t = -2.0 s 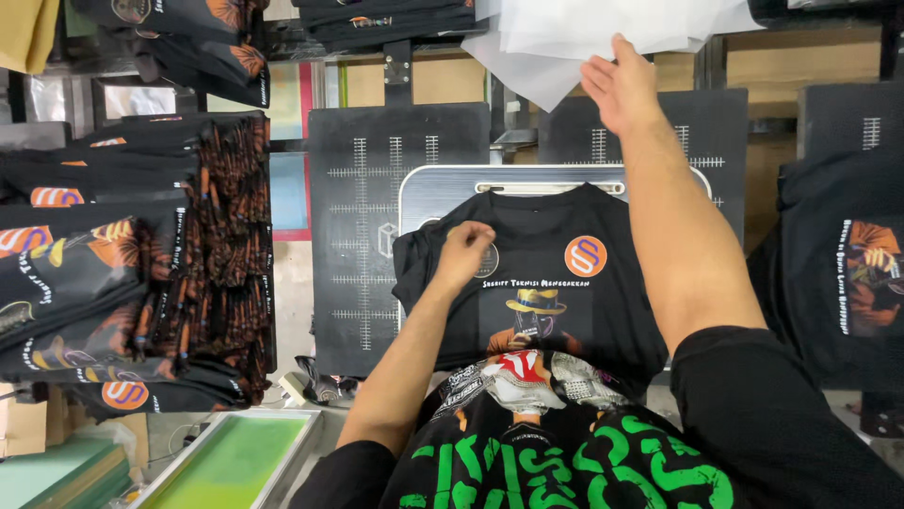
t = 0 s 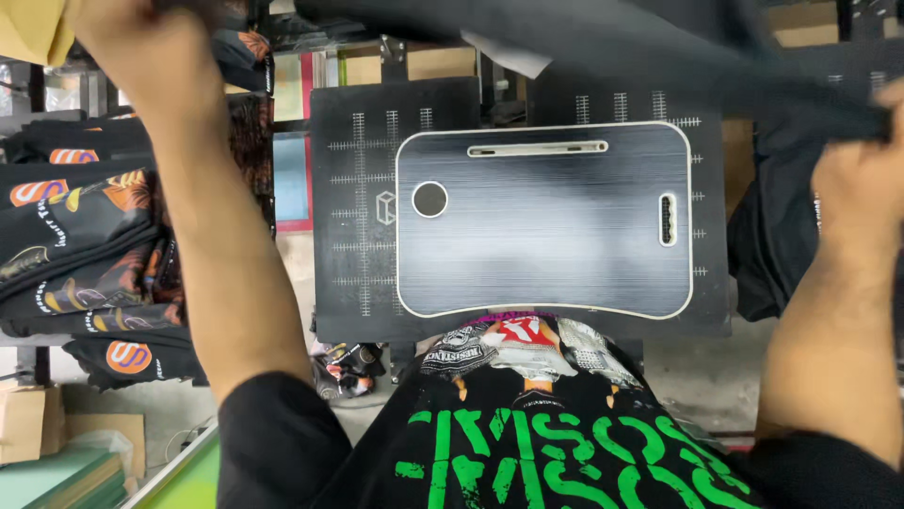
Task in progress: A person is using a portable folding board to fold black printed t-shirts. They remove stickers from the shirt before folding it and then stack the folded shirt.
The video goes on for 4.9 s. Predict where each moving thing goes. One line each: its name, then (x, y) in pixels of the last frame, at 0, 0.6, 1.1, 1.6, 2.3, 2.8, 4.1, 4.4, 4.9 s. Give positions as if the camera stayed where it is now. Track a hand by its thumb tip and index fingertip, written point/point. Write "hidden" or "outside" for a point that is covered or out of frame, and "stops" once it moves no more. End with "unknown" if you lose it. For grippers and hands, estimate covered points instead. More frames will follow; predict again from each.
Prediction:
black printed t-shirt: (607, 49) (559, 199) (563, 209) (557, 203) (549, 194) (554, 202) (571, 192) (571, 191) (570, 216)
large translucent transfer film: (508, 55) (488, 187) (491, 196) (489, 167) hidden hidden hidden hidden hidden
left hand: (209, 81)/(185, 72) (414, 305)/(419, 300) (433, 279)/(417, 258) (447, 292)/(416, 258) (440, 285)/(417, 255) (431, 302)/(436, 293) (445, 217)/(431, 219) (434, 232)/(426, 241) (415, 272)/(409, 276)
right hand: (856, 136)/(864, 105) (714, 320)/(702, 284) (559, 275)/(555, 258) (562, 161)/(557, 158) (633, 41)/(631, 40) (642, 328)/(672, 291) (715, 216)/(719, 221) (735, 214)/(739, 219) (734, 257)/(739, 257)

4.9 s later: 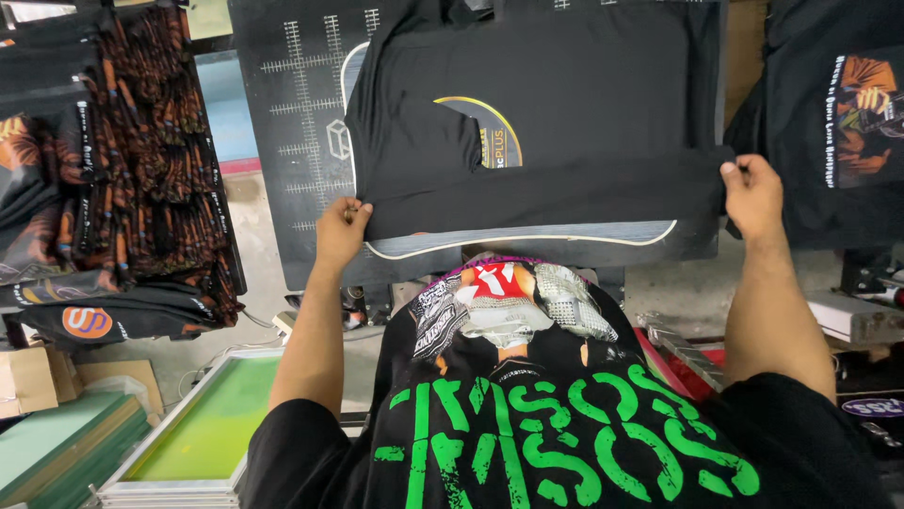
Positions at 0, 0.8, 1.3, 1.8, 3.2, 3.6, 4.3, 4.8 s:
black printed t-shirt: (544, 127) (523, 142) (531, 145) (534, 139) (535, 164) (594, 150) (516, 144) (511, 154)
left hand: (367, 206)/(361, 211) (324, 209)/(320, 214) (384, 39)/(365, 35) (363, 4)/(359, 26) (418, 193)/(395, 160) (447, 171)/(441, 141) (433, 165)/(424, 149) (462, 237)/(448, 179)
right hand: (727, 164)/(732, 163) (729, 165)/(730, 174) (701, 36)/(696, 8) (719, 13)/(710, 9) (685, 140)/(694, 146) (772, 105)/(784, 97) (513, 185)/(514, 158) (557, 248)/(555, 194)

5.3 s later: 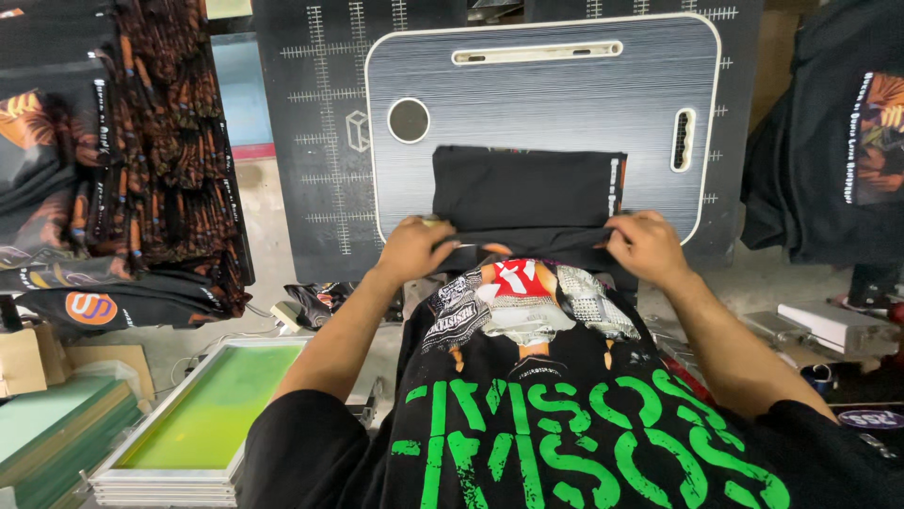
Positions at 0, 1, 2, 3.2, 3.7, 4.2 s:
black printed t-shirt: (530, 201) (533, 184) outside stops
black printed t-shirt: (840, 134) (840, 134) hidden outside (691, 197) (610, 205)
small translucent film square: hidden hidden hidden outside (704, 169) hidden
left hand: (457, 241)/(453, 233) (458, 166)/(455, 139) outside (413, 120)/(420, 110) (603, 202)/(632, 147) (466, 169)/(487, 132)
right hand: (615, 229)/(609, 222) (610, 163)/(624, 151) outside outside (625, 249)/(616, 244) (768, 178)/(772, 149)

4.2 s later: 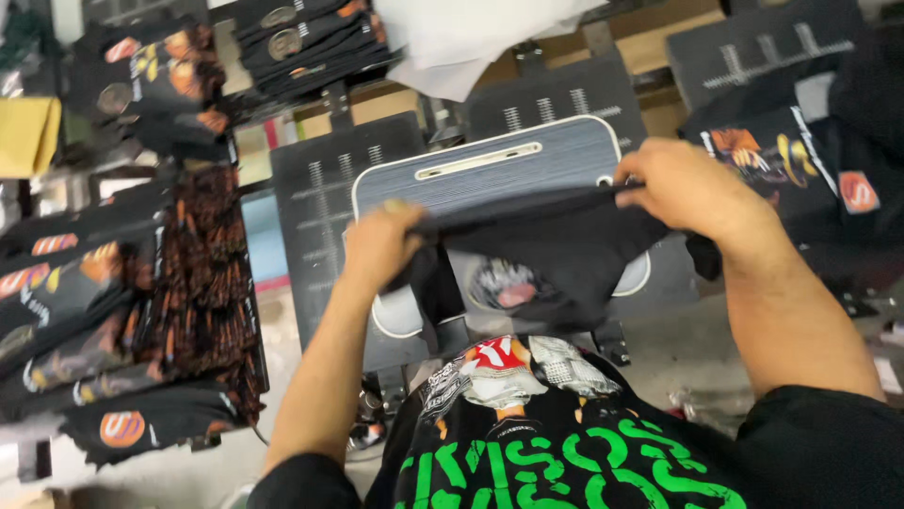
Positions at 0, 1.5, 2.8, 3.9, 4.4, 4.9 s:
black printed t-shirt: (537, 254) (507, 263) (507, 263) (505, 259) (486, 266) (423, 93)
small translucent film square: hidden (543, 230) (492, 231) hidden hidden hidden
small translucent film square: hidden (440, 252) (473, 219) hidden hidden hidden
left hand: (415, 243)/(425, 215) (458, 269)/(451, 260) (442, 211)/(437, 212) (578, 185)/(579, 161) (454, 191)/(456, 175) (185, 76)/(153, 93)
right hand: (622, 204)/(618, 185) (524, 255)/(529, 241) (485, 212)/(487, 201) (597, 289)/(636, 284) (586, 316)/(602, 315) unknown

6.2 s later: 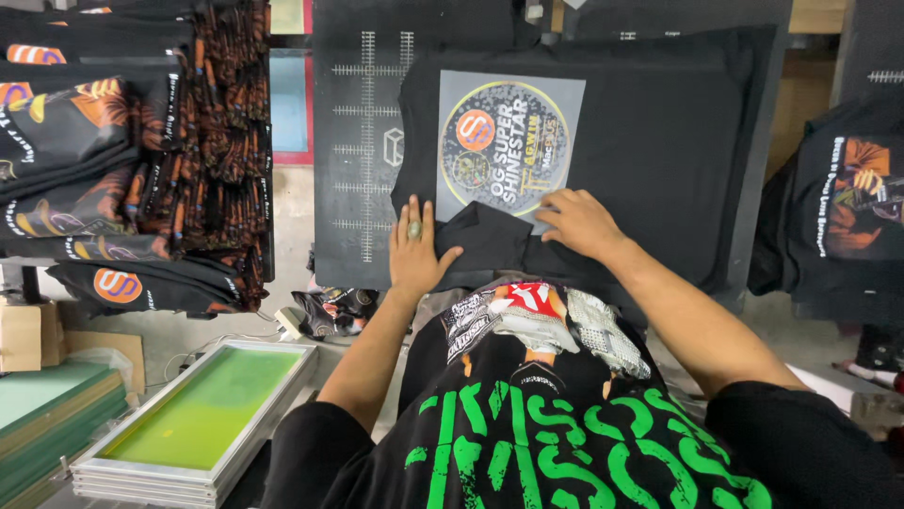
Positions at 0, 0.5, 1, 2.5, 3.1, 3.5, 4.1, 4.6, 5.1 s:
black printed t-shirt: (586, 163) (586, 163) (586, 163) (579, 138) (578, 142) (580, 146) (573, 164) (571, 173) (568, 171)
large translucent transfer film: (508, 148) (550, 53) hidden hidden hidden hidden hidden hidden hidden
left hand: (461, 250)/(428, 203) (440, 260)/(410, 220) (437, 257)/(413, 217) (403, 136)/(403, 148) (416, 180)/(400, 188) (401, 175)/(393, 188) (403, 212)/(397, 218) (400, 223)/(391, 229) (400, 210)/(397, 212)
right hand: (546, 236)/(541, 216) (650, 21)/(644, 25) unknown

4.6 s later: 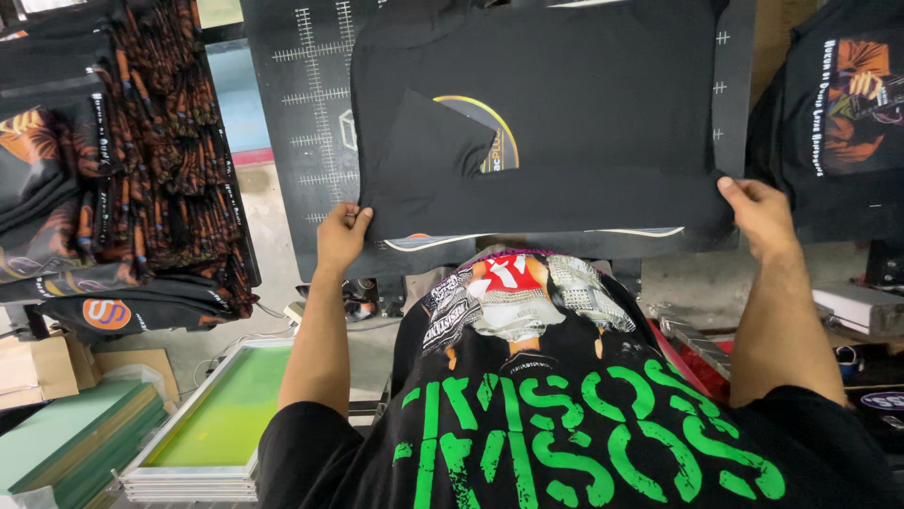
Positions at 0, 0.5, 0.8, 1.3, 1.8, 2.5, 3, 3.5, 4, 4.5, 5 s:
black printed t-shirt: (540, 127) (538, 125) (540, 125) (535, 129) (537, 132) (541, 154) (540, 156) (547, 156) (537, 150) (512, 154) (514, 157)
left hand: (366, 210)/(360, 216) (364, 196)/(362, 199) (368, 198)/(365, 207) (331, 188)/(331, 198) (362, 2)/(363, 30) (369, 125)/(366, 134) (449, 172)/(422, 124) (457, 185)/(433, 141) (404, 140)/(446, 131) (440, 155)/(428, 134) (463, 246)/(459, 200)
right hand: (723, 180)/(724, 185) (732, 165)/(744, 160) (726, 165)/(733, 164) (753, 147)/(755, 151) (730, 6)/outside (743, 107)/(736, 95) (719, 131)/(720, 137) (723, 136)/(738, 136) (603, 117)/(620, 90) (542, 192)/(540, 166) (586, 239)/(575, 210)

